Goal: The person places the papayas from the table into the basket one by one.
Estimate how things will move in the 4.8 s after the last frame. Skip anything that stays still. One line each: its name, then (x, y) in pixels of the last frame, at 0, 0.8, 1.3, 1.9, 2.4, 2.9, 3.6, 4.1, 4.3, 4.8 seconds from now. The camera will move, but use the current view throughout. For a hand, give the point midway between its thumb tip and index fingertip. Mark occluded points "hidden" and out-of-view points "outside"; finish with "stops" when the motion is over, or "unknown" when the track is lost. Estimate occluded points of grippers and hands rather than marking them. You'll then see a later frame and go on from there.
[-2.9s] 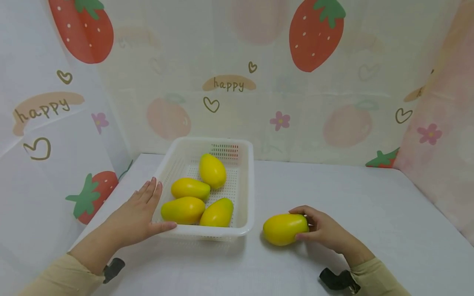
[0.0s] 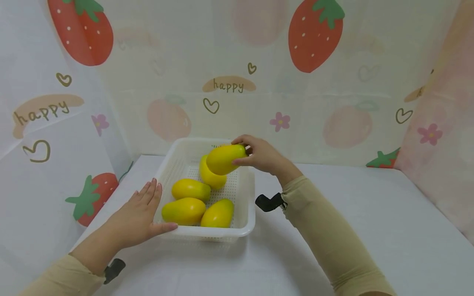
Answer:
yellow papaya: (226, 159) (218, 169) (215, 176) (215, 176) (215, 183) (215, 186) (212, 188) (211, 189) (212, 189) (219, 187)
right hand: (230, 154) (220, 163) (217, 167) (218, 167) (216, 173) (216, 172) (220, 171) (220, 170) (221, 170) (225, 167)

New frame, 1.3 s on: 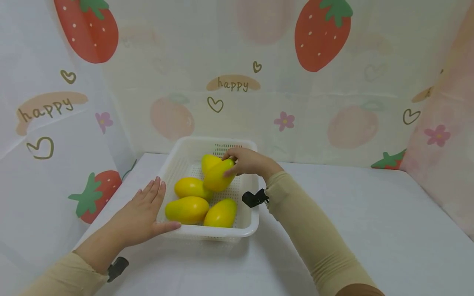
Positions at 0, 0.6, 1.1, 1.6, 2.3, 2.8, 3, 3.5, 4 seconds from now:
yellow papaya: (219, 175) (219, 175) (218, 183) (219, 186) (216, 187) (215, 189) (216, 189) (222, 187) (222, 187)
right hand: (221, 167) (221, 166) (219, 172) (220, 171) (223, 171) (224, 170) (225, 170) (228, 166) (237, 162)

